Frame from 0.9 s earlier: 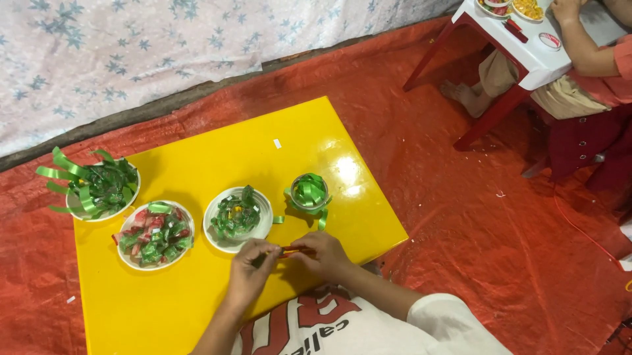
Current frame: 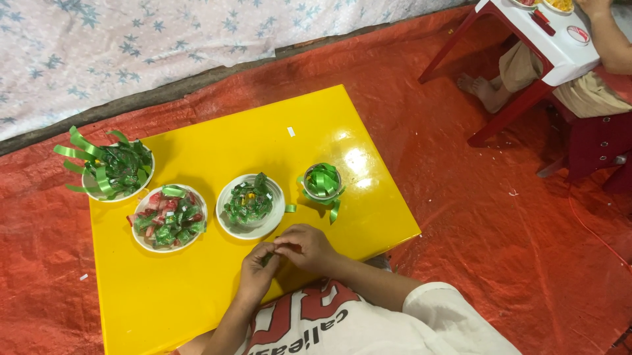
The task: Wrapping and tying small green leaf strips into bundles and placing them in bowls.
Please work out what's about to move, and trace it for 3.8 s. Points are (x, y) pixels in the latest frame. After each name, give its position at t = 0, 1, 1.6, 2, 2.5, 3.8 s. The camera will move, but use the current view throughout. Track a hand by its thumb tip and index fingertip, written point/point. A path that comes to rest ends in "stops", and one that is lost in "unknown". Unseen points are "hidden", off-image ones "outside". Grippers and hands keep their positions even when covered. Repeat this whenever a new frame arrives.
red-handled cutter: (290, 248) (297, 242) (294, 239) (292, 242) (320, 229) (320, 229)
left hand: (278, 255)/(284, 251) (275, 257)/(271, 234) (277, 256)/(255, 228) (274, 251)/(266, 240) (268, 247)/(271, 239) (266, 243)/(269, 239)
right hand: (277, 251)/(274, 242) (283, 241)/(284, 239) (283, 246)/(281, 219) (281, 246)/(282, 214) (278, 236)/(283, 206) (275, 242)/(273, 220)

